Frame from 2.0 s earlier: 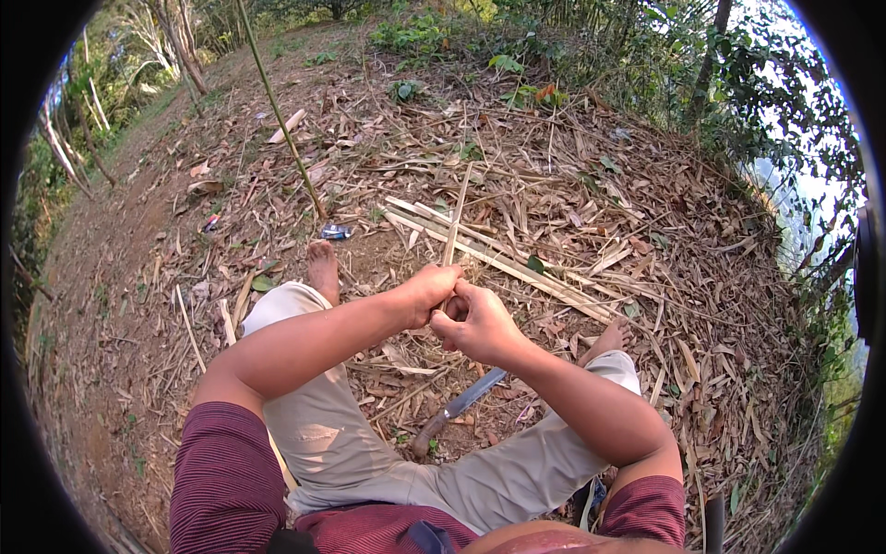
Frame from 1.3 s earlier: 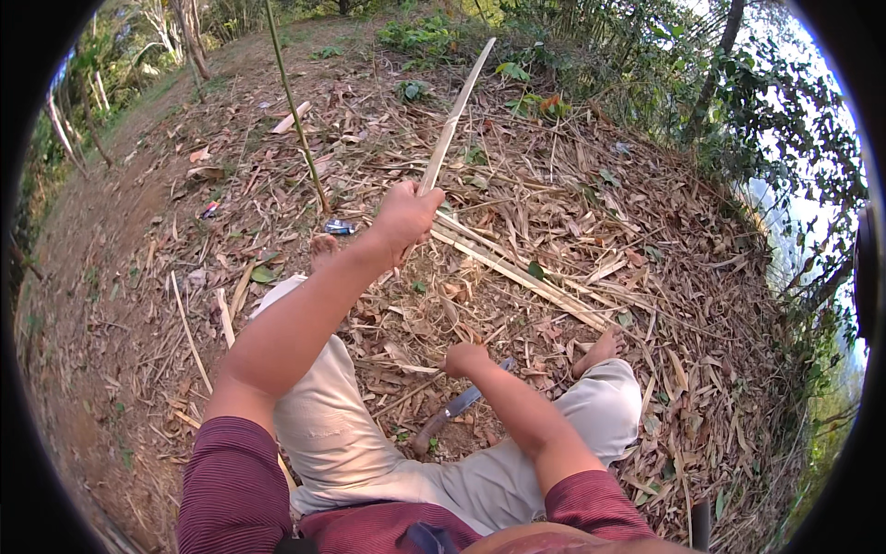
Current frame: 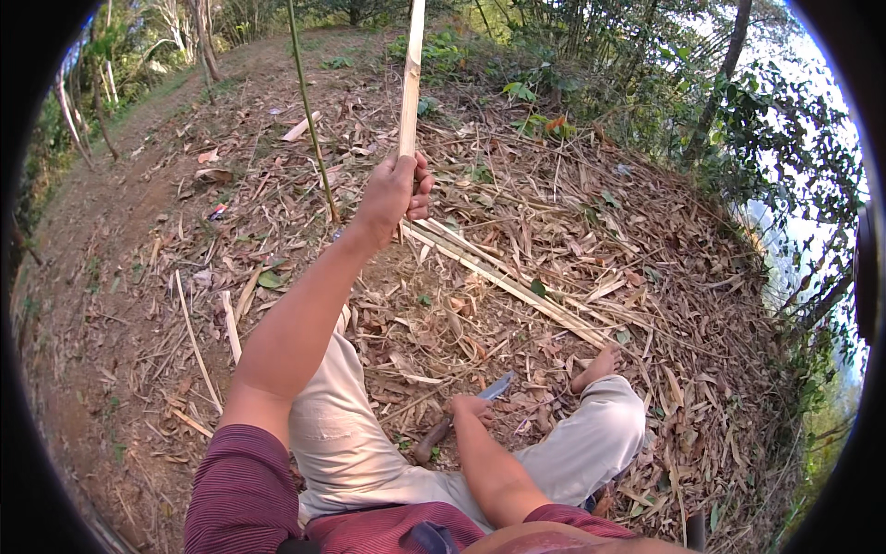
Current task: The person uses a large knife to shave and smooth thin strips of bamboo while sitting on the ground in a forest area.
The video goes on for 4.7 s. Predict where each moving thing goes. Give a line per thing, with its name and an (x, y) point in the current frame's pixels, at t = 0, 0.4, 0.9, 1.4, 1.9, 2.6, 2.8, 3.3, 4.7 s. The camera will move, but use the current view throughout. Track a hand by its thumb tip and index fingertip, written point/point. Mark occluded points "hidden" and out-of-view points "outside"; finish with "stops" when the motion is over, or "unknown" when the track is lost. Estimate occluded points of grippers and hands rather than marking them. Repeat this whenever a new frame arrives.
split bamboo piece with a forked end: (413, 76) (428, 105) (433, 164) (438, 156) (474, 105) (558, 176) (557, 190) (524, 244) (450, 248)
large knife with a wooden handle: (462, 411) (464, 407) (464, 400) (460, 377) (500, 233) (574, 254) (572, 255) (556, 272) (549, 276)
left hand: (415, 160)/(423, 166) (416, 171)/(424, 178) (420, 198)/(423, 202) (429, 204)/(428, 207) (456, 211)/(439, 197) (501, 272)/(485, 246) (503, 280)/(487, 256) (493, 264)/(481, 280) (365, 157)/(402, 162)
right hand: (460, 400)/(488, 408) (461, 399)/(484, 406) (462, 396)/(470, 393) (469, 351)/(470, 362) (508, 186)/(488, 200) (539, 228)/(528, 238) (533, 233)/(526, 241) (516, 248)/(519, 259) (514, 255)/(508, 267)

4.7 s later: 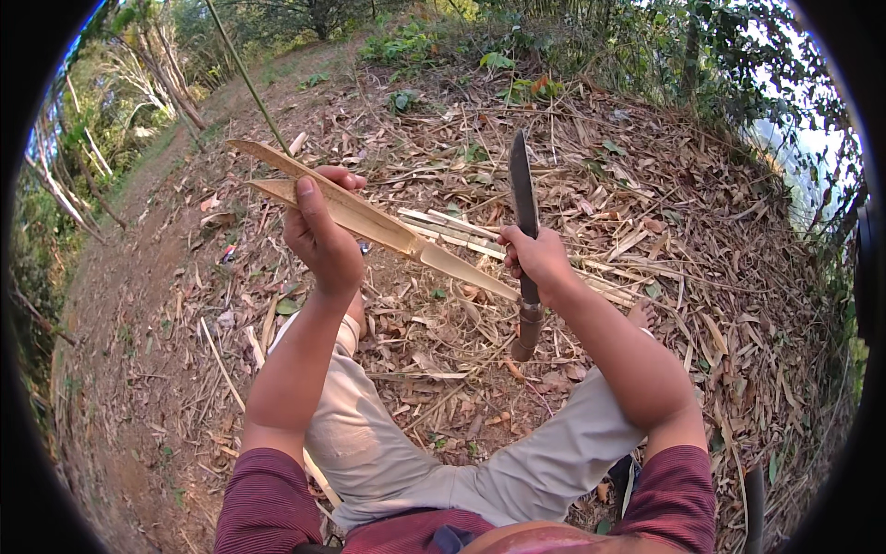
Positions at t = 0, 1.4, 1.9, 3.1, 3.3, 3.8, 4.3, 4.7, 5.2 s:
split bamboo piece with a forked end: (413, 247) (410, 232) (418, 244) (422, 254) (416, 251) (415, 261) (412, 255) (416, 256) (426, 259)
large knife with a wooden handle: (529, 252) (482, 313) (472, 320) (464, 271) (464, 275) (477, 272) (478, 278) stops
left hand: (298, 182)/(344, 173) (313, 157)/(349, 178) (311, 162)/(340, 172) (305, 157)/(344, 215) (303, 157)/(339, 213) (305, 161)/(346, 224) (315, 162)/(344, 231) (312, 164)/(337, 235) (318, 169)/(334, 243)
right hand: (504, 232)/(503, 246) (459, 292)/(459, 304) (463, 285)/(461, 293) (454, 275)/(458, 264) (455, 280)/(457, 268) (456, 269)/(466, 265) (463, 280)/(471, 275) (458, 285)/(469, 281) (455, 285)/(464, 277)

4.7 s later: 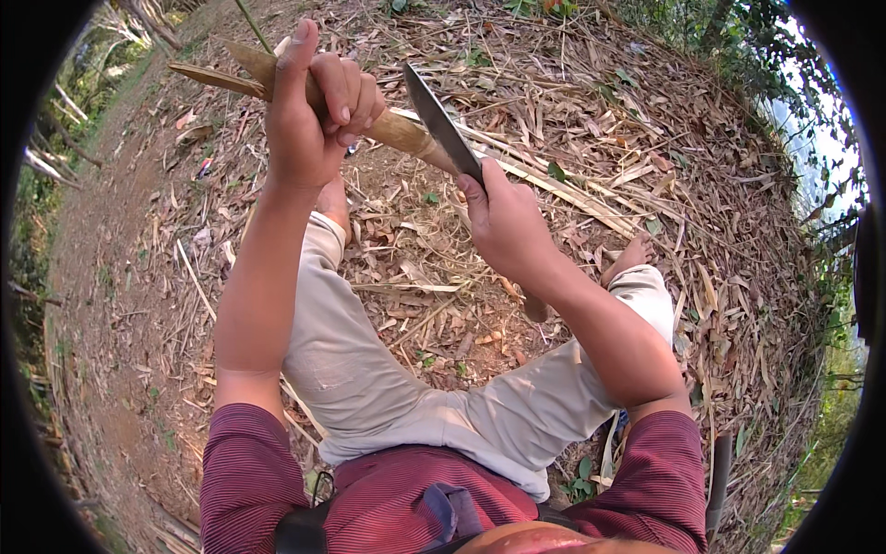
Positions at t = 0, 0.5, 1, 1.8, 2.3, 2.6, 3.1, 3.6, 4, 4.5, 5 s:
large knife with a wooden handle: (482, 188) (493, 188) (480, 190) (475, 195) (509, 200) (489, 207) (485, 239) (477, 228) stops
left hand: (298, 30)/(324, 117) (305, 34)/(320, 127) (319, 45)/(309, 128) (334, 51)/(313, 131) (338, 53)/(316, 130) (337, 55)/(312, 133) (315, 53)/(298, 127) (315, 46)/(303, 122) stops
right hand: (466, 187)/(479, 183) (466, 187)/(477, 178) (462, 194)/(472, 189) (462, 192)/(470, 188) (479, 199)/(488, 191) (465, 200)/(479, 188) (479, 235)/(482, 224) (472, 234)/(481, 205) (474, 234)/(484, 205) (474, 235)/(478, 216) (473, 236)/(477, 217)

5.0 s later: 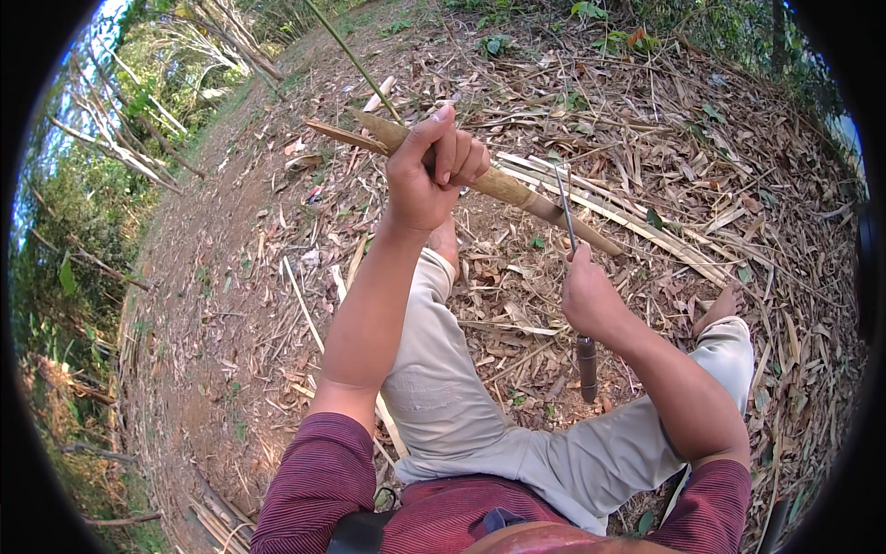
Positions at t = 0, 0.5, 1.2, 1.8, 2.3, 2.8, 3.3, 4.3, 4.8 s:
split bamboo piece with a forked end: (529, 199) (530, 201) (527, 158) (500, 155) (500, 154) (499, 153) (494, 153) (503, 157) (495, 168)
large knife with a wooden handle: (579, 274) (579, 274) (562, 291) (575, 278) (567, 288) (559, 307) (550, 404) (614, 290) (572, 302)
left hand: (435, 106)/(431, 171) (433, 105)/(429, 172) outside/(447, 33) outside/(405, 39) outside/(406, 37) outside/(409, 35) outside/(405, 36) outside/(436, 31) outside/(429, 41)
right hand: (575, 282)/(580, 265) (576, 284)/(579, 266) (551, 278)/(548, 267) (566, 262)/(566, 249) (557, 269)/(554, 251) (557, 272)/(553, 261) (538, 398)/(552, 373) (590, 333)/(607, 298) (564, 327)/(561, 322)

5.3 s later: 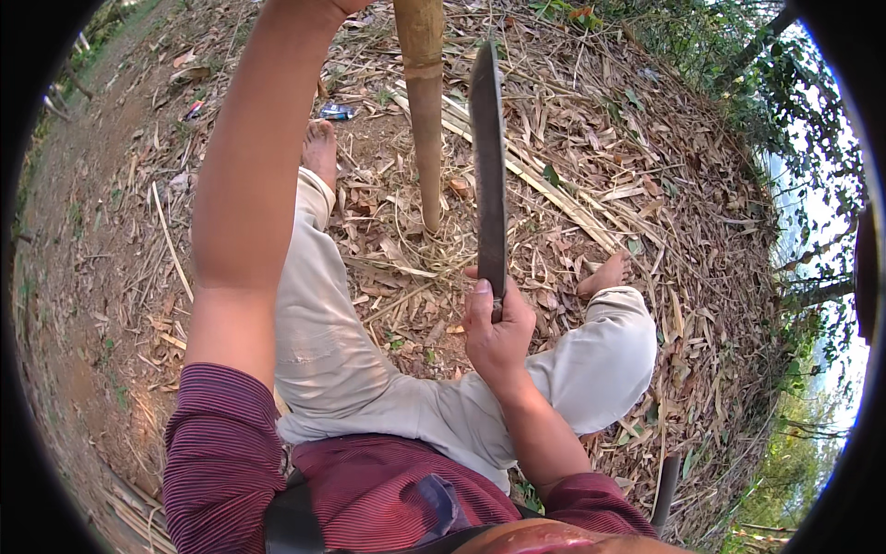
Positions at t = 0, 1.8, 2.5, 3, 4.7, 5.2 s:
split bamboo piece with a forked end: (424, 73) (427, 75) (461, 81) (450, 81) hidden hidden
large knife with a wooden handle: (491, 249) (488, 252) (468, 249) (472, 252) (434, 245) (431, 249)
right hand: (478, 280)/(467, 277) (472, 279)/(463, 284) (458, 271)/(456, 276) (461, 275)/(461, 279) (429, 267)/(433, 272) (421, 265)/(424, 272)

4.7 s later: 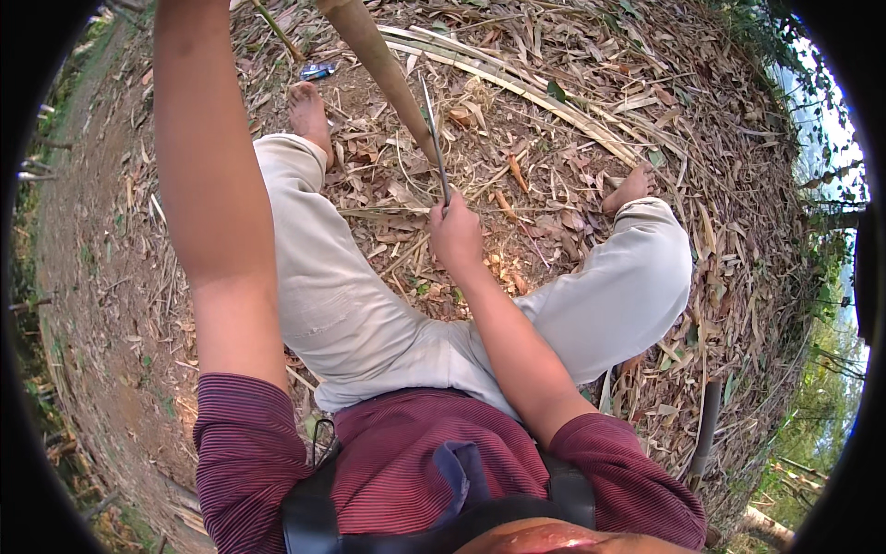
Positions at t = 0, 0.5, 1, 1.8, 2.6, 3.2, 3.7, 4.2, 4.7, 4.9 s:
split bamboo piece with a forked end: hidden hidden (315, 3) (294, 5) (307, 7) (324, 4) (329, 1) stops
large knife with a wooden handle: (443, 183) (441, 187) (448, 215) (440, 209) (439, 214) stops
right hand: (442, 206)/(447, 211) (433, 206)/(437, 212) (437, 221)/(440, 231) (427, 224)/(435, 230) (420, 230)/(435, 232) (412, 235)/(429, 235) stops

